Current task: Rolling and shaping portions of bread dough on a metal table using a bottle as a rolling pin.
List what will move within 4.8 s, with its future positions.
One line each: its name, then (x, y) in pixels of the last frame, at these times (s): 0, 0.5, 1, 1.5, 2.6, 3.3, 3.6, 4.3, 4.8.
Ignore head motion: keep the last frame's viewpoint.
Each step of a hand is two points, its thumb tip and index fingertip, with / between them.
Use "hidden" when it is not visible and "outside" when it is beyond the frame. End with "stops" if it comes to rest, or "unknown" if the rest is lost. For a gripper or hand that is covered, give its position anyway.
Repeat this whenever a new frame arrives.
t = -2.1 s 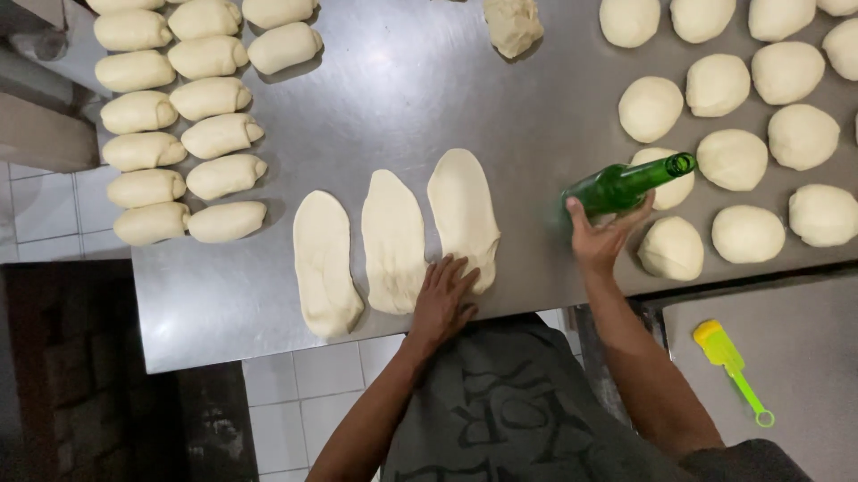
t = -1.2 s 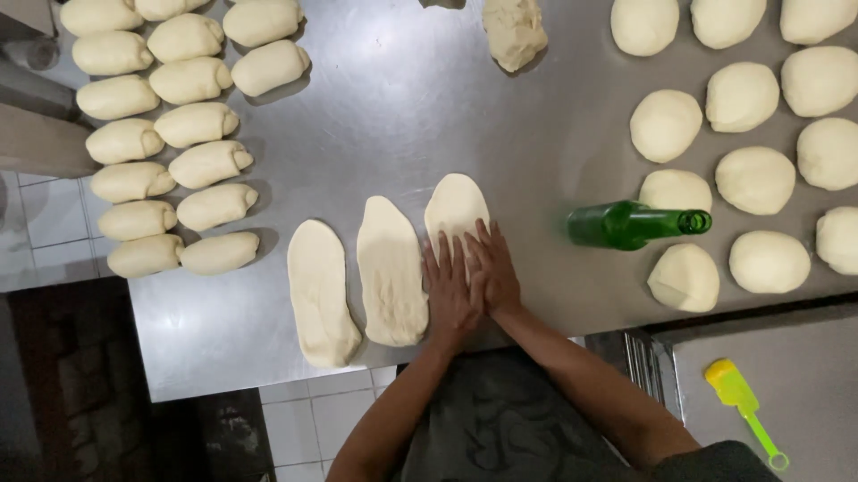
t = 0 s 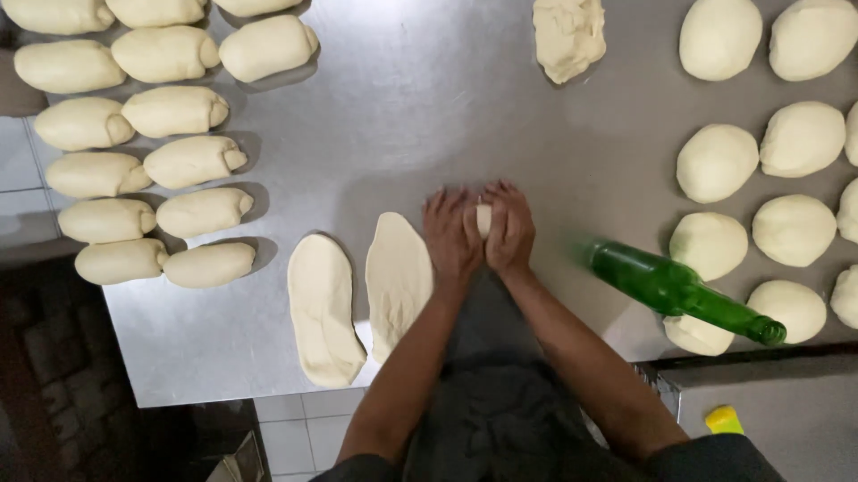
piece of bread dough: (483, 221) (481, 200) (439, 217) (388, 13) outside stops
piece of bread dough: (398, 283) (398, 283) (398, 283) (398, 283) (398, 283) (389, 269) (387, 270) (384, 256) (380, 252)
left hand: (467, 215)/(468, 199) (462, 192)/(470, 179) (392, 241)/(387, 227) (404, 251)/(393, 236) (421, 297)/(411, 269) (390, 337)/(387, 307) (416, 335)/(394, 300) (397, 288)/(388, 260) (383, 265)/(381, 244)
right hand: (497, 210)/(489, 198) (499, 183)/(485, 175) (435, 238)/(439, 188) (383, 27)/outside (368, 106)/(379, 68) (421, 332)/(412, 309) (404, 328)/(400, 299) (413, 274)/(416, 248) (410, 250)/(409, 229)

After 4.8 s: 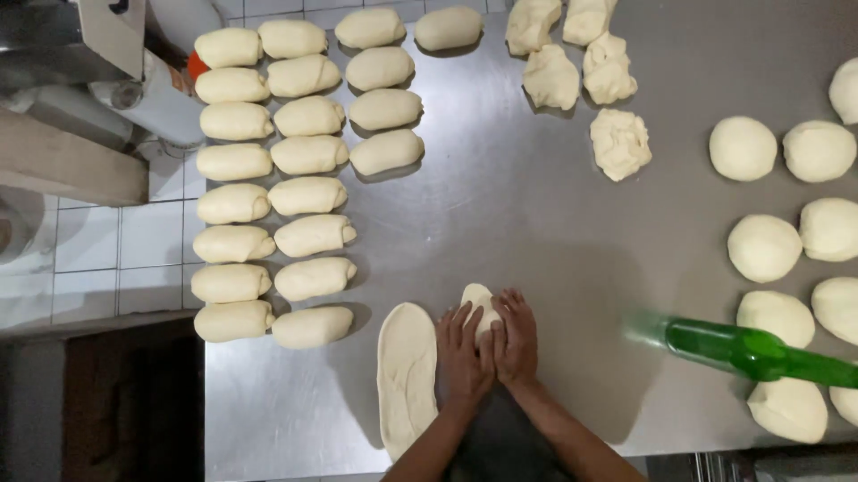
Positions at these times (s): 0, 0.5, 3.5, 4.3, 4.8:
piece of bread dough: (480, 311) (484, 302) (432, 78) stops
piece of bread dough: (408, 380) (408, 380) (416, 341) (396, 335) (391, 349)
left hand: (481, 323)/(477, 304) (472, 293)/(473, 284) (425, 378)/(417, 367) (407, 381)/(392, 348) (395, 393)/(391, 365)
right hand: (499, 312)/(495, 294) (507, 285)/(500, 273) (436, 393)/(430, 378) (407, 385)/(406, 355) (423, 376)/(422, 356)

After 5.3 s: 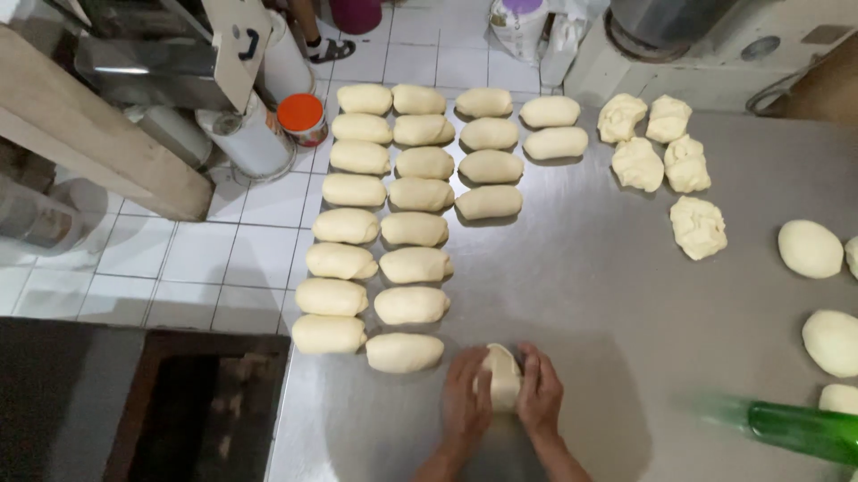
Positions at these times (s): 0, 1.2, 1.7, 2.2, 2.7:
piece of bread dough: (500, 376) (502, 346) (486, 347) (561, 179) (573, 180)
left hand: (488, 375)/(487, 355) (492, 330)/(493, 319) (511, 381)/(484, 348) (522, 379)/(502, 354) (529, 378)/(512, 359)
right hand: (530, 361)/(524, 347) (523, 330)/(508, 320) (491, 364)/(481, 327) (554, 199)/(557, 164) (566, 242)/(593, 204)

